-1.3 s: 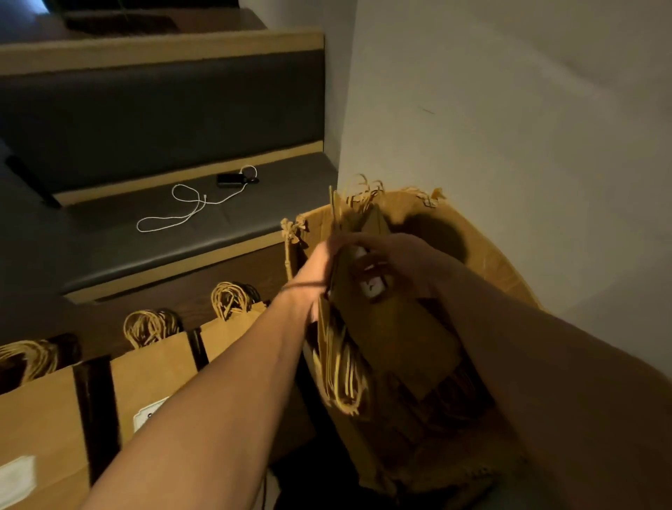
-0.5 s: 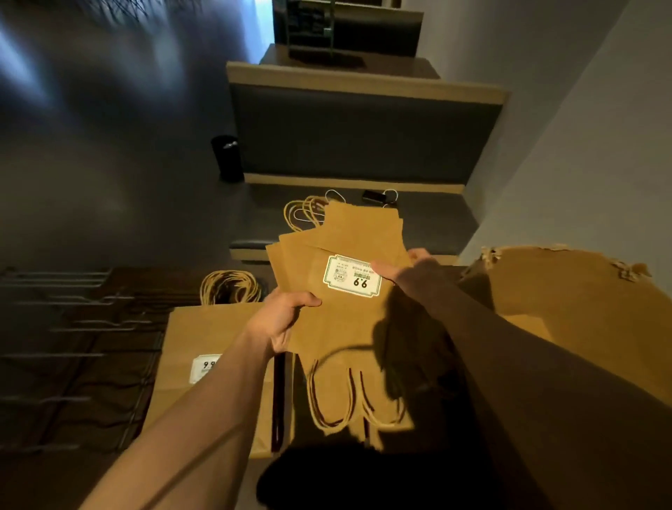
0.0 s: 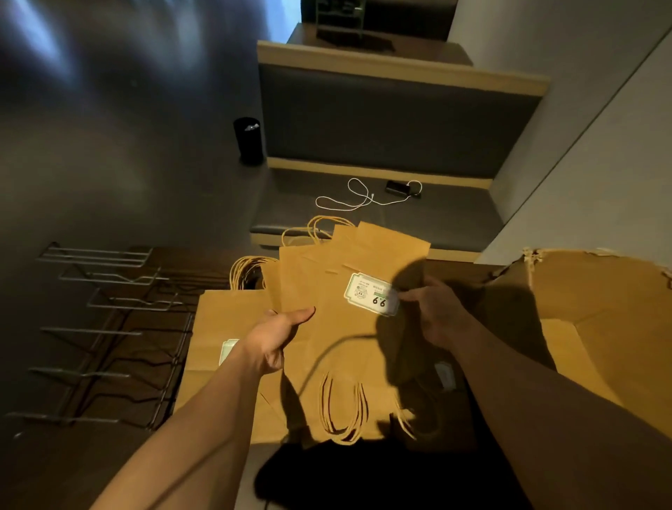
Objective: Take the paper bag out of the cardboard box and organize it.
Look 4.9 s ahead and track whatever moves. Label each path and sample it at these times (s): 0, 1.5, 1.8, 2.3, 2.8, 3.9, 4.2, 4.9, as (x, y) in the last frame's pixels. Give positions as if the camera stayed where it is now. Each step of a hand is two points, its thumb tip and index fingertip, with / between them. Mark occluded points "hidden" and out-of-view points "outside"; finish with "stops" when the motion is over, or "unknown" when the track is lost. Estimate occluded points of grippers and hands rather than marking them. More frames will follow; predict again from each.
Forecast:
bunch of large brown paper bags: (349, 315) (373, 317) (373, 312) (365, 320) (364, 335) (352, 323) (354, 322) (358, 333)
left hand: (317, 312)/(309, 315) (344, 308)/(329, 293) (342, 303)/(331, 289) (327, 303)/(315, 291) (345, 317)/(335, 302) (327, 297)/(312, 298) (325, 290)/(322, 291) (333, 308)/(332, 293)
right hand: (397, 299)/(391, 285) (422, 288)/(419, 276) (421, 280)/(423, 265) (429, 281)/(430, 271) (403, 301)/(402, 280) (405, 309)/(393, 282) (406, 306)/(395, 286) (365, 259)/(347, 229)

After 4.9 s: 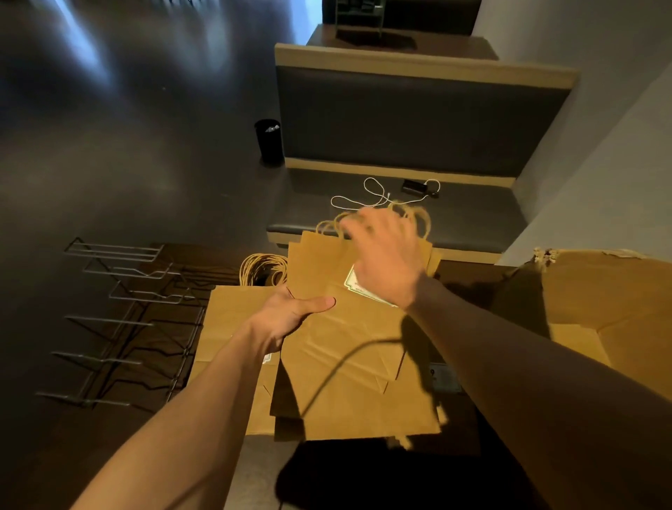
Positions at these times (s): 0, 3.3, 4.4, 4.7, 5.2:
bunch of large brown paper bags: (355, 331) (298, 314) (280, 347) (270, 355) (260, 359)
left hand: (331, 305)/(331, 290) (232, 266)/(265, 286) (213, 341)/(211, 335) (217, 342)/(202, 335) (216, 359)/(204, 364)
right hand: (363, 257)/(346, 227) (319, 287)/(362, 269) (334, 343)/(334, 325) (307, 354)/(323, 332) (285, 359)/(304, 345)

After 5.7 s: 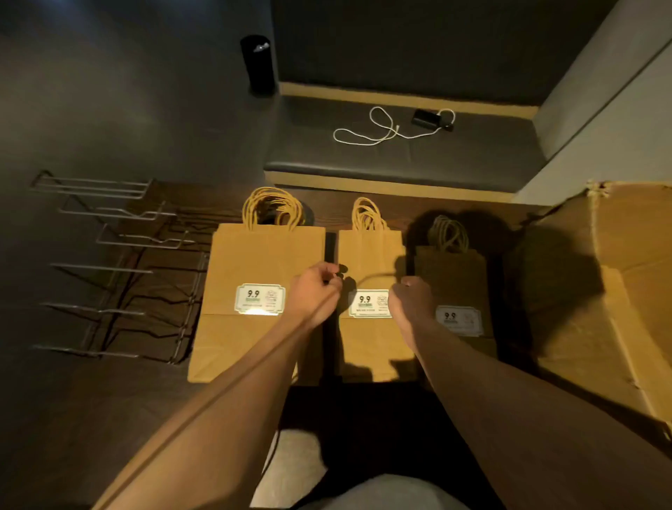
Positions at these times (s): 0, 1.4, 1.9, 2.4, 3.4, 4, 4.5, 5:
bunch of small brown paper bags: hidden (632, 341) (632, 341) (632, 341) (615, 337) outside outside (492, 227)
left hand: (336, 276)/(338, 270) (394, 318)/(371, 306) (613, 197)/(622, 207) (625, 319)/(586, 313) (605, 336)/(602, 326) outside (663, 192)/(651, 218) (447, 215)/(444, 205)
right hand: (397, 289)/(396, 286) (415, 305)/(413, 307) (631, 193)/(609, 193) outside (633, 345)/(624, 343) outside outside (535, 217)/(547, 205)

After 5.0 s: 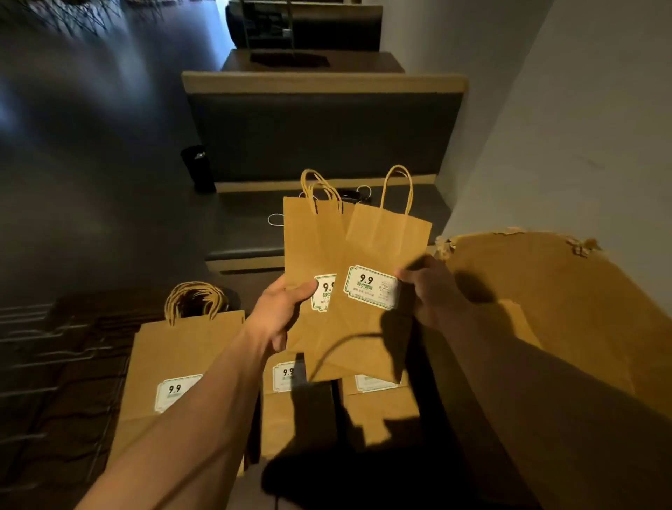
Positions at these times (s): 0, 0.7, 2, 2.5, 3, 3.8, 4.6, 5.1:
bunch of small brown paper bags: (352, 289) (306, 307) (344, 330) (373, 372) stops
bunch of small brown paper bags: hidden (514, 356) (514, 356) (514, 356) (514, 356) (514, 356) (500, 357) (494, 357)
left hand: (318, 285)/(319, 277) (281, 317)/(284, 305) (332, 353)/(324, 342) (364, 394)/(358, 389) (371, 388)/(352, 382) (487, 282)/(499, 280) (472, 369)/(458, 370) (489, 356)/(477, 350)
right hand: (392, 274)/(396, 263) (325, 302)/(321, 294) (375, 346)/(377, 318) (401, 379)/(404, 371) (399, 375)/(407, 374) (521, 291)/(509, 287) (515, 362)/(543, 353) (504, 367)/(508, 361)

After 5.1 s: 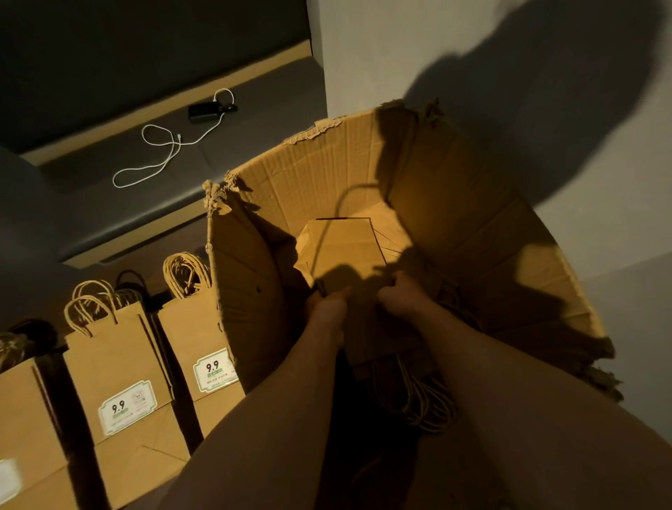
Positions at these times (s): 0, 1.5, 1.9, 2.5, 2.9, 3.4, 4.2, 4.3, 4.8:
bunch of small brown paper bags: (359, 292) outside outside outside outside outside (11, 396) (3, 394) outside
left hand: (356, 291)/(346, 286) (18, 303)/(31, 243) outside outside outside outside (48, 408)/(23, 381) (43, 403)/(17, 376) (47, 400)/(22, 373)
right hand: (377, 295)/(389, 279) (98, 154)/(128, 149) (13, 347)/(21, 309) (49, 355)/(59, 339) (68, 355)/(53, 343) (50, 370)/(34, 348) (72, 379)/(71, 342) (51, 389)/(69, 344) (53, 371)/(66, 350)

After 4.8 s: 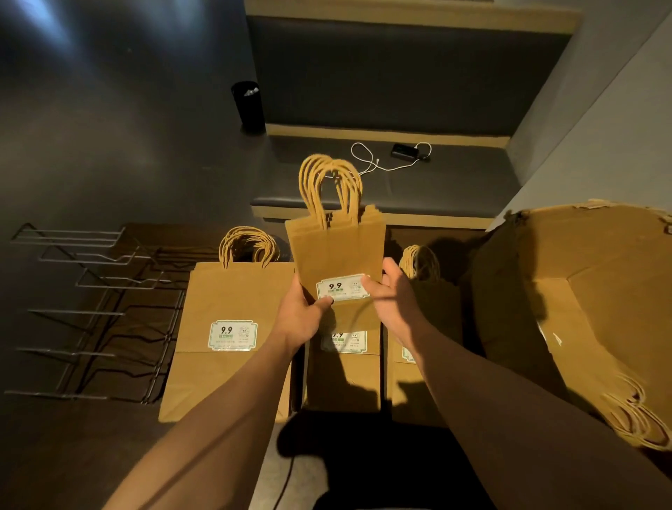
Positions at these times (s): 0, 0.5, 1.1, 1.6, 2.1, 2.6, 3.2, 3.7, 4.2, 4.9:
bunch of small brown paper bags: (340, 276) (398, 311) (435, 349) (432, 350) (432, 346) (446, 328) stops
bunch of small brown paper bags: hidden (544, 339) (544, 339) (544, 339) (544, 339) (544, 339) (544, 339) (539, 337) (535, 342) (580, 324)
left hand: (330, 298)/(319, 271) (381, 317)/(369, 292) (417, 353)/(396, 338) (414, 341)/(395, 338) (418, 334)/(396, 332) (468, 243)/(479, 247) (572, 294)/(557, 297) (529, 329)/(515, 333) (520, 337)/(496, 336) (569, 312)/(548, 307)
right hand: (364, 281)/(366, 272) (414, 320)/(429, 284) (456, 355)/(458, 334) (446, 347)/(455, 338) (442, 328)/(463, 325) (477, 246)/(466, 245) (624, 314)/(612, 308) (574, 342)/(575, 334) (545, 343)/(573, 327) (606, 334)/(585, 329)

